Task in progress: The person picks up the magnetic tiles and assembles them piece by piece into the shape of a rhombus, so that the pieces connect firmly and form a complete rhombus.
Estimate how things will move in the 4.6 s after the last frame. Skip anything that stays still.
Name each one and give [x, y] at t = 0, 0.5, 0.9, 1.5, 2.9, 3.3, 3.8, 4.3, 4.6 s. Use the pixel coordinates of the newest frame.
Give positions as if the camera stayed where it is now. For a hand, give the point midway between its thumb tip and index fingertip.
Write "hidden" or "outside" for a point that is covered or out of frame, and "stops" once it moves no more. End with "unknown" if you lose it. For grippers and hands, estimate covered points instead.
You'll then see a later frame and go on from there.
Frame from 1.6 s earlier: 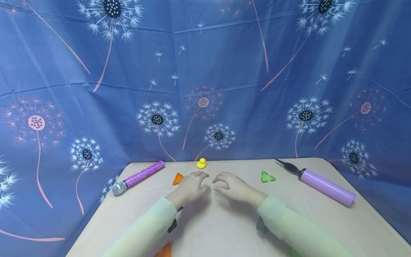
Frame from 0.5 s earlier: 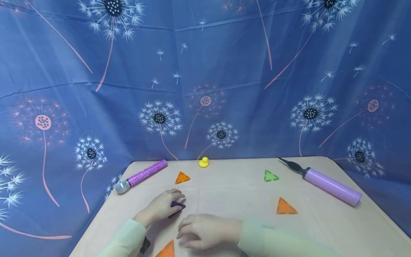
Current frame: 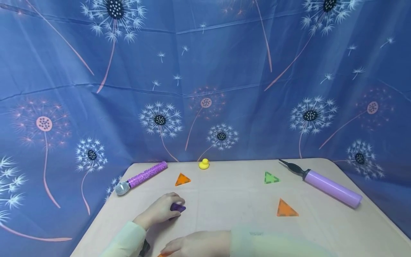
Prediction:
purple triangular magnetic tile: [177, 208] [177, 207] [177, 207] [176, 209] [191, 202] [204, 197] [219, 191] [226, 192] [228, 193]
orange triangular magnetic tile: [165, 253] [163, 254] [182, 246] [217, 222] [230, 206] stops
left hand: [185, 210] [184, 210] [183, 210] [180, 211] [190, 203] [205, 197] [219, 192] [226, 193] [229, 195]
right hand: outside outside outside [224, 231] [238, 211] stops

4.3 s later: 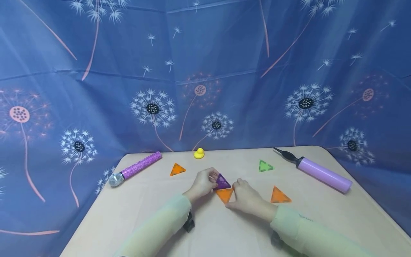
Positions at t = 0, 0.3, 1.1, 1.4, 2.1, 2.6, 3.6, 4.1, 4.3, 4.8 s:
orange triangular magnetic tile: [177, 169] [177, 169] [177, 169] [177, 169] [180, 172] [187, 185] [196, 198] [197, 198] [198, 196] [205, 194]
left hand: [222, 183] [224, 185] [216, 185] [197, 174] [181, 180] [189, 195] [198, 199] [201, 200] [201, 198] [209, 195]

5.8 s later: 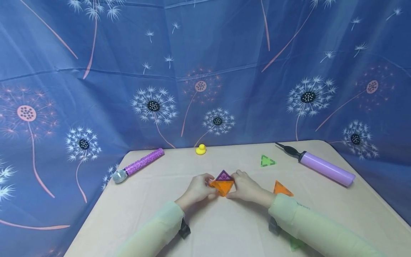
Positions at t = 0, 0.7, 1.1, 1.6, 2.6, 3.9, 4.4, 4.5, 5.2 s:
purple triangular magnetic tile: [223, 176] [223, 176] [227, 178] [223, 180] [202, 182] stops
orange triangular magnetic tile: [225, 186] [227, 187] [228, 188] [223, 188] [203, 190] stops
orange triangular magnetic tile: [217, 186] [220, 183] [221, 183] [217, 184] [196, 187] stops
orange triangular magnetic tile: [281, 189] [281, 189] [281, 189] [281, 189] [275, 195] [240, 192] [241, 191] [241, 190] [243, 189]
left hand: [220, 186] [226, 182] [227, 183] [224, 185] [202, 188] [202, 188] [193, 200] [193, 205] [242, 203]
right hand: [233, 190] [234, 190] [234, 191] [238, 189] [275, 196] [245, 192] [247, 191] [248, 190] [279, 206]

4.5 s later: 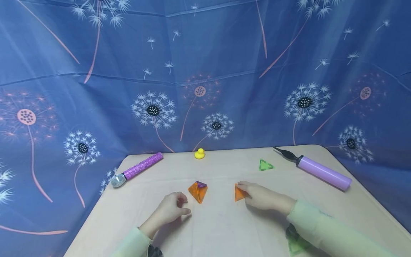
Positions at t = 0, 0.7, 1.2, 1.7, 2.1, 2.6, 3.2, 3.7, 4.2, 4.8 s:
green triangular magnetic tile: [297, 244] [297, 244] [295, 241] [285, 228] [284, 225] [267, 201] [246, 184] [236, 184] [236, 186] [234, 182]
left hand: [192, 209] [240, 207] [246, 205] [243, 212] [242, 211] [242, 217] [242, 218] [245, 215] [245, 215] [244, 212]
right hand: [247, 193] [277, 209] [295, 240] [290, 229] [288, 226] [271, 202] [252, 183] [244, 187] [244, 191] [253, 176]

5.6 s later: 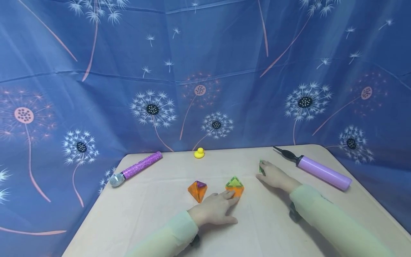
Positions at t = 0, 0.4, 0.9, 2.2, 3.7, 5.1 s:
green triangular magnetic tile: [262, 169] [262, 177] [260, 186] [261, 188] [253, 191] [244, 189]
right hand: [264, 170] [263, 180] [261, 191] [264, 192] [260, 194] [247, 186]

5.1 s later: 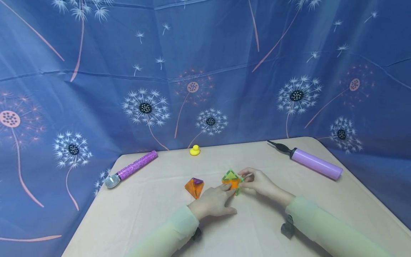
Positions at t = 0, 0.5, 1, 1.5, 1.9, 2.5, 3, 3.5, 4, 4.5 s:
purple triangular magnetic tile: [198, 182] [198, 182] [198, 182] [198, 182] [197, 182] [202, 180] [213, 179] stops
orange triangular magnetic tile: [198, 190] [198, 190] [198, 190] [198, 190] [199, 189] [203, 190] [215, 187] [219, 186] stops
orange triangular magnetic tile: [191, 187] [191, 187] [191, 187] [191, 187] [191, 187] [196, 186] [209, 184] [214, 183] [216, 184] [217, 184]
left hand: [240, 202] [240, 202] [239, 202] [223, 188] [199, 187] [203, 189] [215, 187] [218, 186] stops
right hand: [243, 181] [238, 178] [237, 179] [238, 184] [239, 185] [239, 189] [238, 186] [237, 186] stops

